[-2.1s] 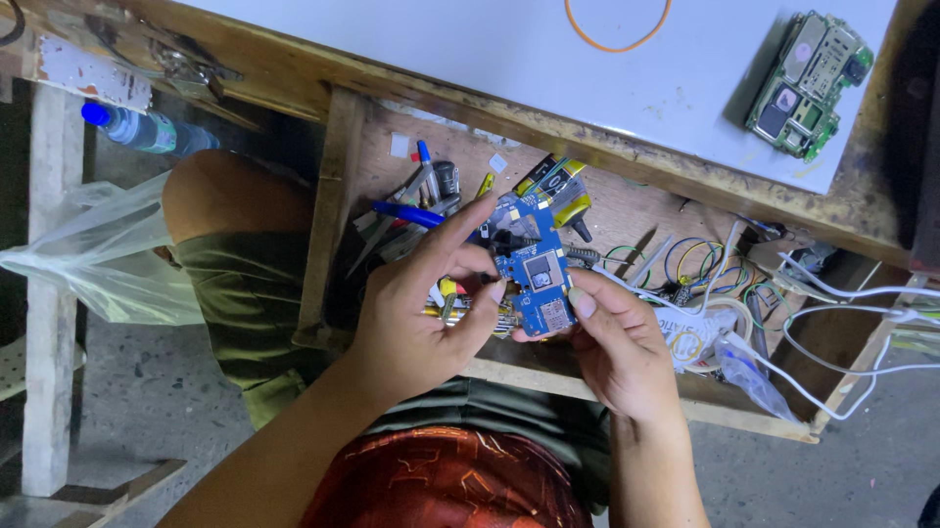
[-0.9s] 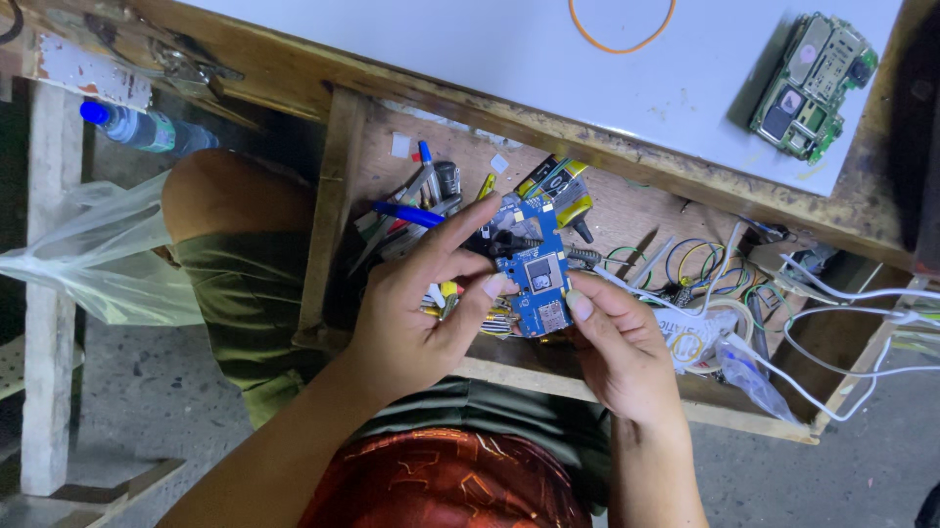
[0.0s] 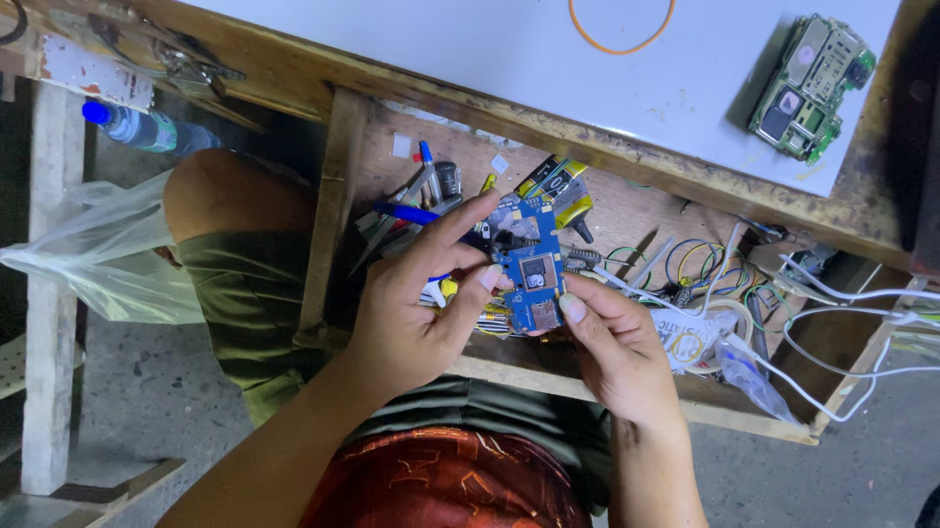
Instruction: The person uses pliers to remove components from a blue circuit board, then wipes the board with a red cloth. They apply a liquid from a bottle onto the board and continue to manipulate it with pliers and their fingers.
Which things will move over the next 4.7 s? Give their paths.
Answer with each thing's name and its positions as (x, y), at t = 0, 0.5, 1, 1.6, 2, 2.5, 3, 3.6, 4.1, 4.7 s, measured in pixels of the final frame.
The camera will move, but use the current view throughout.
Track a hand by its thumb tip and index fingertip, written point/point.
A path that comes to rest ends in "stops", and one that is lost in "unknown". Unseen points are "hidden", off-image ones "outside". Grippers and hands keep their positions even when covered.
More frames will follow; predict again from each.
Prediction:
blue circuit board: (533, 268) (532, 269) (650, 254) (640, 256) (633, 263) (623, 275) (632, 287) (609, 280) (558, 280) (549, 279)
blue-handled pliers: (426, 230) (426, 230) (432, 239) (445, 202) (436, 217) (462, 223) (483, 235) (464, 233) stops
metal tweezers: hidden hidden hidden hidden (396, 223) hidden hidden (476, 330) (456, 239) (466, 250)
left hand: (486, 273)/(487, 195) (487, 279)/(492, 200) (477, 268)/(476, 214) (481, 264)/(473, 227) (365, 213)/(359, 192) (427, 232)/(431, 214) (436, 236)/(434, 230) (505, 298)/(516, 282) (499, 268)/(487, 243) (516, 277)/(498, 255)
right hand: (570, 308)/(545, 279) (576, 307)/(535, 276) (707, 271)/(648, 247) (679, 278)/(619, 252) (671, 291)/(610, 264) (668, 300)/(618, 235) (693, 294)/(627, 256) (658, 284)/(602, 244) (600, 273)/(543, 250) (588, 273)/(535, 252)

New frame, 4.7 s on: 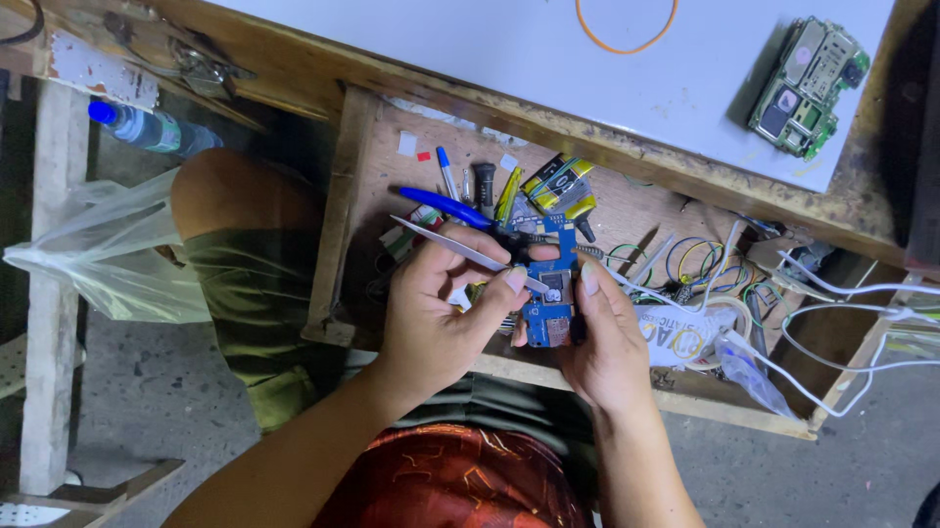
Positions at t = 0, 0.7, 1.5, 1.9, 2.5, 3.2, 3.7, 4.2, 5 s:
blue circuit board: (551, 282) (548, 281) (544, 282) (562, 280) (571, 272) (569, 271) (570, 270) (570, 268) (569, 309)
metal tweezers: (470, 254) (471, 256) (474, 258) (446, 251) (440, 249) (433, 246) (435, 150) (419, 133) (458, 203)
stained white rag: hidden hidden hidden hidden (456, 135) (476, 146) stops
left hand: (519, 280)/(502, 258) (522, 283)/(510, 266) (517, 283)/(512, 268) (488, 261)/(484, 249) (500, 178)/(491, 153) (474, 214)/(470, 195) (481, 154)/(473, 146) (460, 138)/(462, 130) (486, 243)/(475, 237)
right hand: (589, 275)/(536, 256) (585, 274)/(535, 255) (583, 274)/(531, 254) (600, 273)/(549, 248) (615, 267)/(564, 237) (608, 266)/(558, 237) (609, 265)/(557, 238) (610, 263)/(557, 236) (611, 298)/(563, 272)

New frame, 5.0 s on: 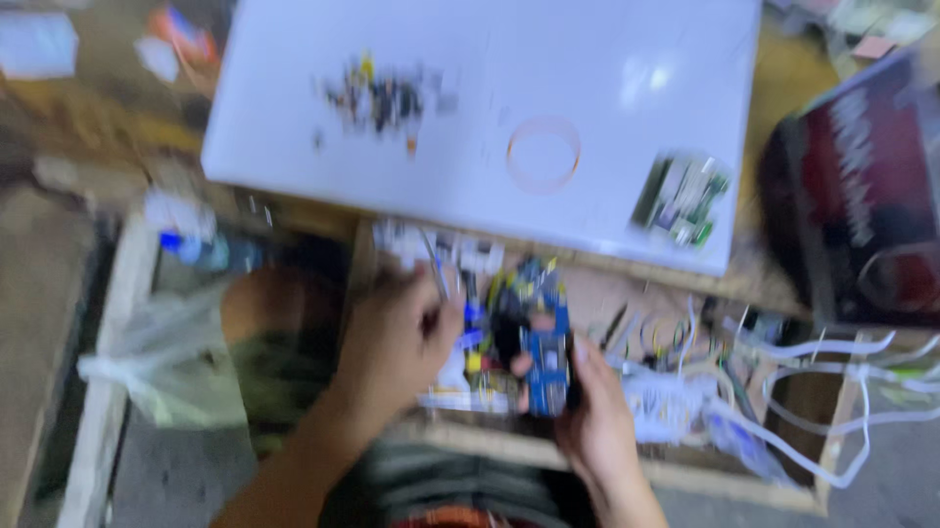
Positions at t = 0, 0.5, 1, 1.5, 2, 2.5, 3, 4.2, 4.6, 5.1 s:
blue circuit board: (546, 356) (553, 475) (531, 476) (572, 346) (569, 303) (564, 312) (565, 313) (549, 319) (539, 324) (535, 326)
metal tweezers: (436, 268) (470, 249) stops
red cloth: hidden hidden hidden hidden (442, 320) (453, 318) (440, 310) (463, 281) (455, 282) (445, 285)
left hand: (459, 301)/(452, 296) (349, 94)/(310, 52) (372, 9)/outside (363, 62)/(340, 24) (435, 333)/(412, 309) (450, 307)/(457, 286) (453, 306)/(405, 272) (529, 347)/(527, 329) (530, 363)/(548, 329) (521, 370)/(539, 340)
right hand: (581, 343)/(540, 323) (585, 462)/(548, 441) (563, 466)/(528, 444) (609, 336)/(559, 315) (612, 297)/(561, 276) (608, 306)/(553, 283) (609, 305)/(554, 282) (595, 308)/(542, 285) (579, 319)/(549, 295) (570, 319)/(538, 293)

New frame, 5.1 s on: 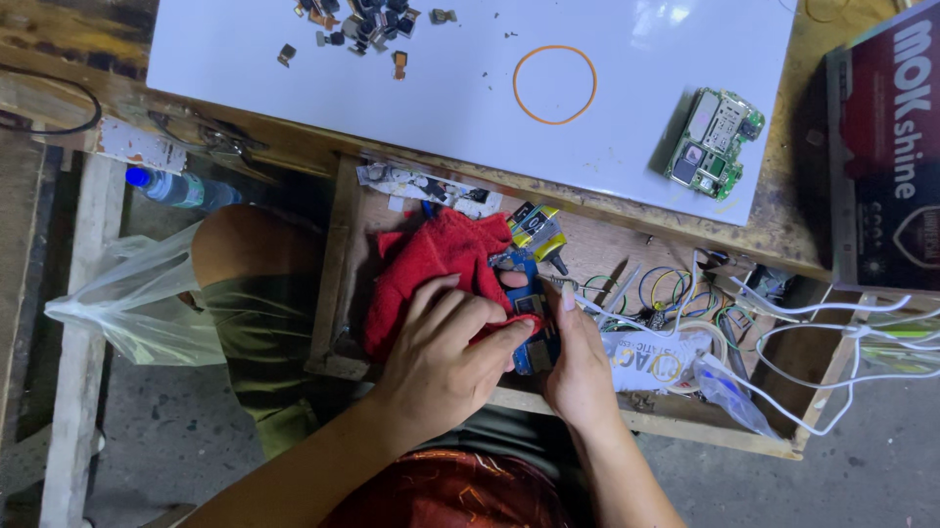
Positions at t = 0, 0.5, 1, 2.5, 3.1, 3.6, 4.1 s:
blue circuit board: (527, 311) (530, 315) (528, 312) (529, 313) (542, 322) (550, 314) (540, 304)
red cloth: (438, 268) (434, 265) (430, 270) (426, 269) (435, 263) (362, 258) hidden
left hand: (511, 354)/(530, 324) (485, 327)/(491, 320) (495, 342)/(520, 320) (500, 346)/(523, 321) (457, 307)/(448, 271) (362, 312)/(331, 228) unknown
right hand: (562, 304)/(532, 278) (573, 295)/(516, 290) (575, 297)/(522, 281) (583, 291)/(514, 292) (609, 298)/(523, 299) (613, 293)/(535, 284) (590, 279)/(527, 271)

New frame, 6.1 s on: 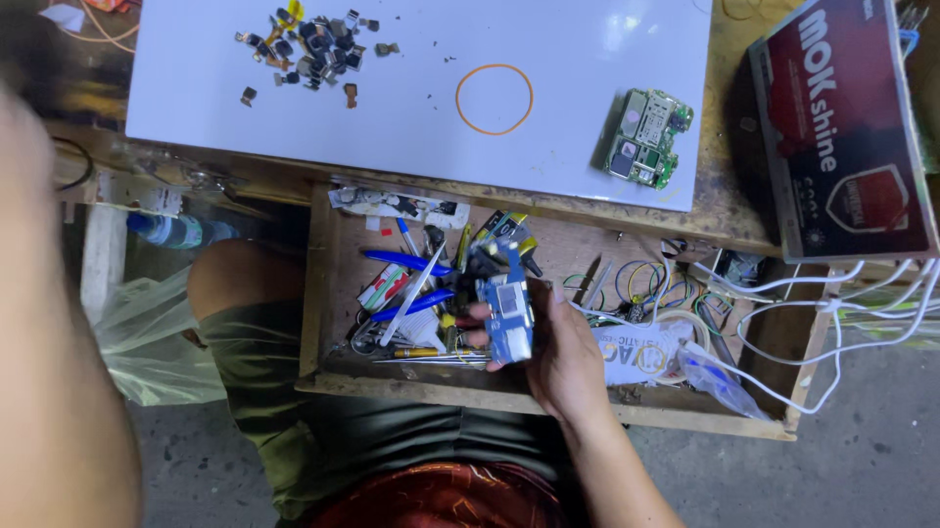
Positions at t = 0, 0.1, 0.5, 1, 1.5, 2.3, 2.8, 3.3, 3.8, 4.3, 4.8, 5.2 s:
squeeze bottle with blue nozzle: hidden (56, 97) (402, 322) (400, 317) (385, 311) (394, 312) (393, 314) (374, 312) (373, 312) (375, 314) (385, 318) (396, 319)
right hand: (560, 289)/(506, 274) (542, 299)/(506, 272) (493, 318)/(486, 285) (488, 316)/(481, 290) (486, 317)/(477, 293) (487, 317)/(479, 293) (487, 318)/(479, 293) (501, 306)/(487, 306) (501, 310)/(489, 314) (499, 311)/(489, 314) (533, 293)/(495, 303) (533, 292)/(493, 301)

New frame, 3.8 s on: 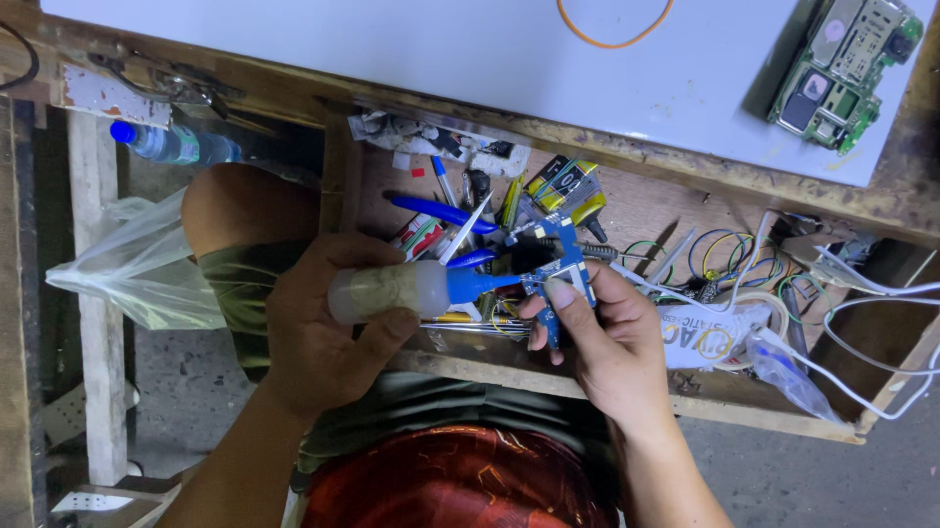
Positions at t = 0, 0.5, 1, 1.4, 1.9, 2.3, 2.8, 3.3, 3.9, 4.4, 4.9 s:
squeeze bottle with blue nozzle: (402, 292) (405, 295) (417, 300) (432, 301) (432, 301) (422, 296) (422, 295) (420, 298) stops
left hand: (409, 314)/(389, 258) (413, 318)/(391, 262) (423, 326)/(407, 269) (443, 328)/(423, 274) (443, 330)/(423, 274) (430, 325)/(411, 267) (432, 318)/(411, 269) (429, 325)/(408, 269) (420, 324)/(399, 266) stops
right hand: (560, 290)/(544, 291) (558, 291)/(544, 291) (606, 274)/(553, 278) (606, 272)/(549, 275) (606, 269)/(547, 273) (606, 269)/(546, 271) (605, 270)/(546, 270) (606, 271)/(548, 268) (561, 289)/(548, 301) (537, 302)/(542, 293) (555, 283)/(542, 287)

